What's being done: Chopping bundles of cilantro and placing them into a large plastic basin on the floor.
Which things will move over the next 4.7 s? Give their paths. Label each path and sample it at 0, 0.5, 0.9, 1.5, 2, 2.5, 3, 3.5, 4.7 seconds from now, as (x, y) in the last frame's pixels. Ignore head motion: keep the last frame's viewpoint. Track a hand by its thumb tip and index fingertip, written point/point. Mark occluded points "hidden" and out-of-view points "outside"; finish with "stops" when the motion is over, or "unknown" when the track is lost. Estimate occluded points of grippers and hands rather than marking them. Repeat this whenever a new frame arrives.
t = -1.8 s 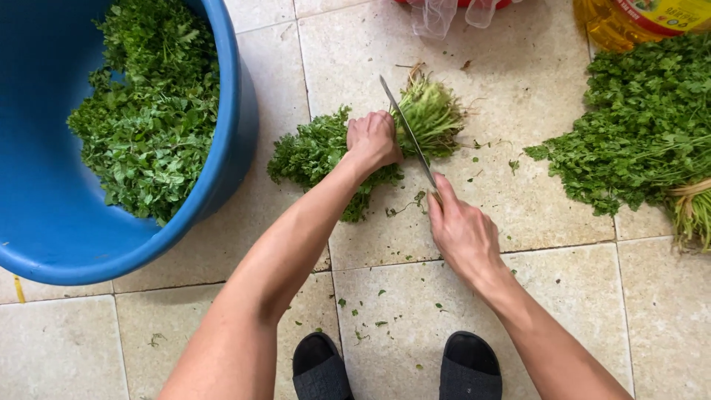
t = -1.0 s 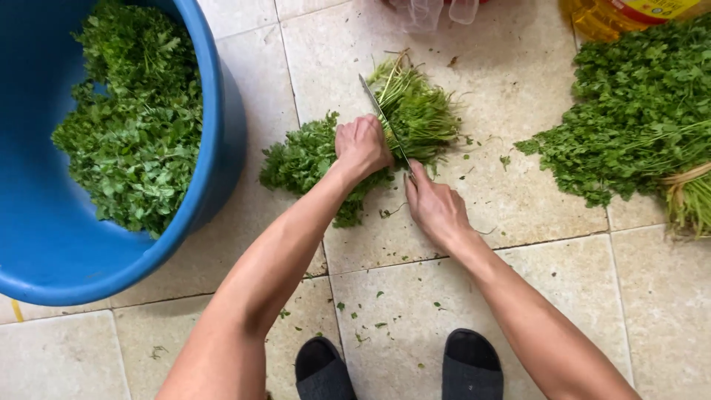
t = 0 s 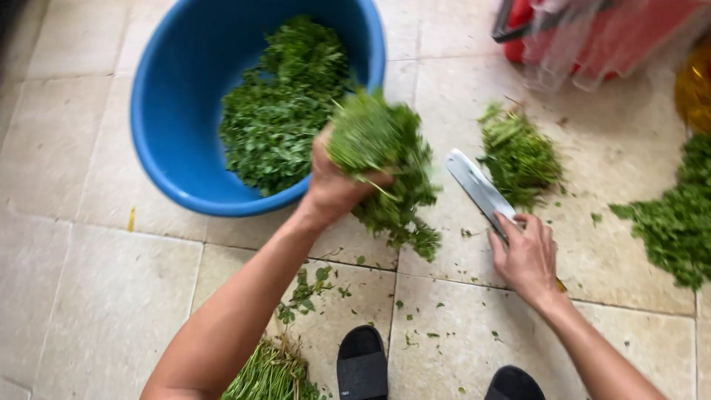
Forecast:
wooden-handled kitchen knife: (502, 218) (483, 200) stops
large blue plastic basin: (258, 94) (280, 63) (282, 142) (297, 123) stops
bunch of cilantro: (383, 161) (161, 93) (240, 72) (283, 93) (295, 95) (298, 100) (299, 122) (302, 120) (303, 118)
cut cilantro stem ends: (519, 156) (519, 156) (519, 156) (519, 156) (519, 156) (519, 156) (519, 156) (505, 137) (516, 119)
left hand: (388, 169)/(379, 131) (141, 75)/(125, 56) (246, 70)/(237, 48) (295, 104)/(286, 71) (303, 117)/(264, 45) (315, 130)/(313, 95) (308, 129)/(314, 115) stops
right hand: (487, 232)/(492, 210) (360, 117)/(392, 96) (377, 200)/(420, 165) (266, 111)/(320, 39) (267, 90)/(302, 36) (277, 73)/(312, 23) (338, 52)/(354, 29) (514, 134)/(506, 108) (547, 96)/(537, 64)

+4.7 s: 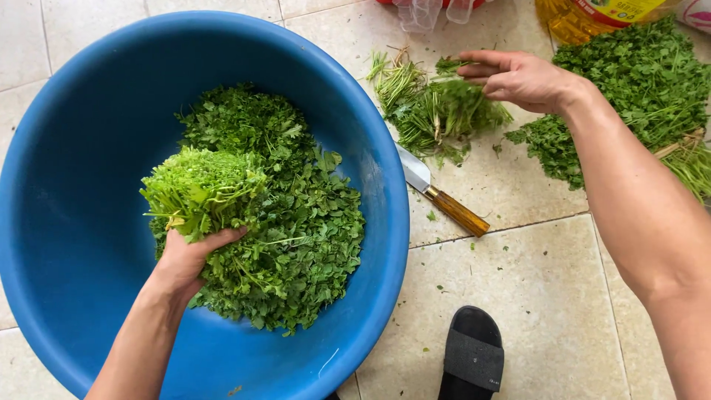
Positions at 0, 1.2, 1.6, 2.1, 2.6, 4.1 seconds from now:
wooden-handled kitchen knife: (423, 184) (423, 184) (447, 203) (474, 121) (263, 172) (272, 188)
bunch of cilantro: (217, 217) (202, 215) (190, 208) (229, 171) (254, 161) (257, 164)
cut cilantro stem ends: (447, 108) (443, 122) stops
left hand: (237, 234)/(232, 203) (224, 225)/(213, 191) (208, 220)/(202, 193) (238, 182)/(227, 162) (266, 182)/(254, 174) (261, 177)/(253, 172)
right hand: (485, 94)/(461, 53) (483, 131)/(484, 113) (457, 235)/(448, 190) (457, 190)/(470, 158) (253, 213)/(253, 181) (272, 211)/(277, 190)

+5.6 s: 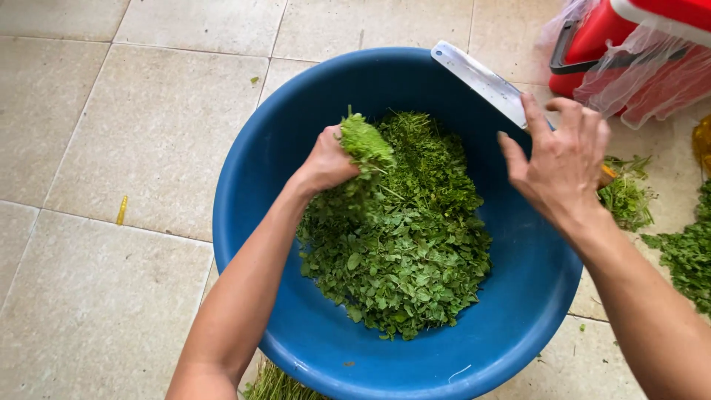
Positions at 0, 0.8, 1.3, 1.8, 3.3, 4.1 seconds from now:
wooden-handled kitchen knife: (522, 113) (525, 123) (525, 123) (487, 137) (410, 215) (522, 129)
bunch of cilantro: (353, 167) (401, 191) (380, 210) (400, 178) (396, 184) (380, 170)
left hand: (374, 160)/(373, 150) (422, 224)/(390, 143) (397, 219)/(391, 219) (392, 200)/(388, 197) (392, 202)/(380, 193) (403, 180)/(403, 138)
right hand: (496, 147)/(513, 101) (394, 157)/(415, 113) (386, 158)/(406, 140) (495, 176)/(502, 144) (415, 234)/(420, 221) (495, 155)/(511, 127)

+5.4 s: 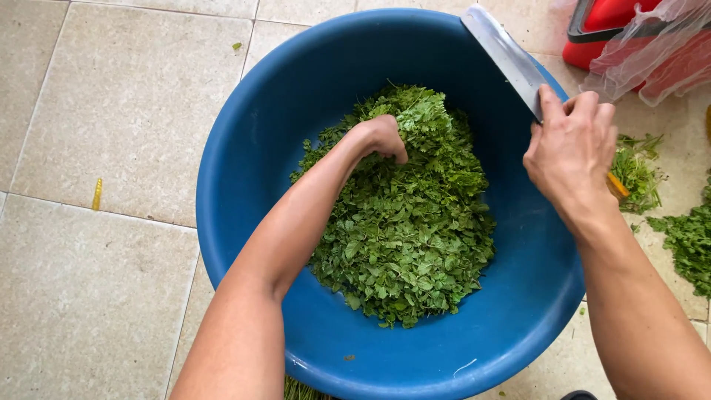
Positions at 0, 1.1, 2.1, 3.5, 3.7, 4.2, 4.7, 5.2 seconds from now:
wooden-handled kitchen knife: (537, 98) (407, 152) (551, 176) (605, 215) (608, 204) (587, 184) (548, 211) (603, 294)
large blue plastic basin: (393, 204) (393, 204) (393, 204) (393, 204) (393, 204) (393, 204) (436, 184) (461, 129)
pile of chopped green herbs: (400, 211) (400, 211) (400, 211) (408, 208) (397, 211) (396, 221) (418, 146) (418, 146)
left hand: (399, 163)/(388, 155) (394, 161)/(392, 153) (429, 117)/(416, 81) (377, 228)/(380, 203) (317, 183)/(298, 186) (408, 262)/(414, 218) (453, 353)/(521, 336) (632, 264)/(642, 234)
right hand: (533, 128)/(543, 91) (414, 181)/(420, 161) (578, 224)/(569, 184) (605, 227)/(605, 200) (602, 218)/(606, 190) (589, 223)/(601, 186) (598, 268)/(624, 240) (694, 364)/outside

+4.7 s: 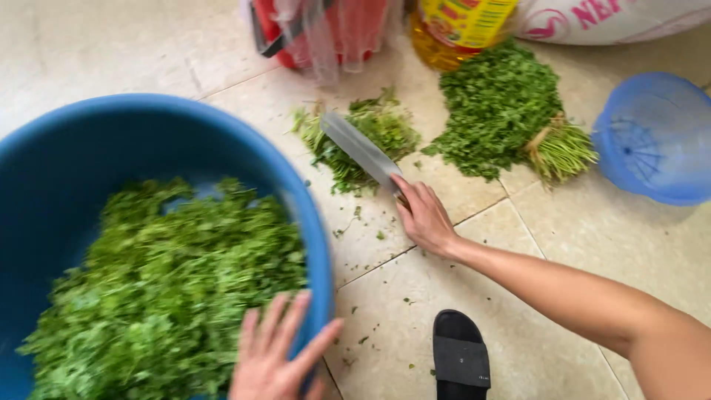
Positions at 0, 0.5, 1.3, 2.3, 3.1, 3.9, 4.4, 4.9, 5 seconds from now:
wooden-handled kitchen knife: (386, 174) (505, 194) (534, 183) stops
large blue plastic basin: (133, 278) (127, 238) stops
straw-tied cilantro bundle: (505, 114) (505, 114) (515, 56) (496, 66) (500, 80) (537, 94) stops
left hand: (315, 372)/(336, 320) (345, 212)/(335, 186) (575, 134)/(569, 127) (558, 89)/(549, 72) (489, 85)/(485, 76) (418, 94)/(417, 95) (436, 138)/(434, 134) (407, 173)/(399, 174) (393, 190)/(377, 185)
right hand: (400, 206)/(395, 174) (522, 215)/(520, 186) (577, 56)/(578, 63) (546, 81)/(541, 87) (553, 101)/(557, 97) (493, 100)/(472, 97) (460, 141)/(451, 141) (444, 109)/(430, 102) (442, 109)/(426, 103)

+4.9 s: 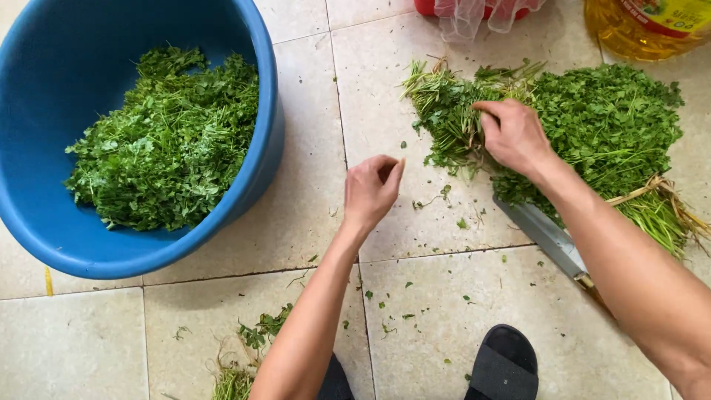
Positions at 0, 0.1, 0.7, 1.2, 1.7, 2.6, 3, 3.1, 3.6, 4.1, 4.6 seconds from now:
small cilantro sprigs: hidden (470, 122) (439, 137) (414, 160) (423, 148) (429, 146) (429, 147) (422, 144) (441, 156) (437, 154) (440, 164)
left hand: (401, 165)/(398, 165) (389, 179)/(379, 169) (428, 127)/(422, 103) (416, 137)/(414, 134) (398, 127)/(397, 129) (425, 129)/(423, 129) (396, 120)/(404, 123) (398, 119)/(406, 120) (384, 176)/(387, 177) (397, 176)/(399, 169) (420, 136)/(422, 131)
right hand: (481, 119)/(471, 108) (483, 120)/(469, 108) (451, 124)/(447, 123) (435, 155)/(438, 154) (453, 117)/(445, 105) (431, 139)/(436, 143) (435, 119)/(424, 129) (422, 125)/(412, 137) (438, 137)/(439, 150) (441, 148)/(433, 159) (433, 145)/(422, 155)

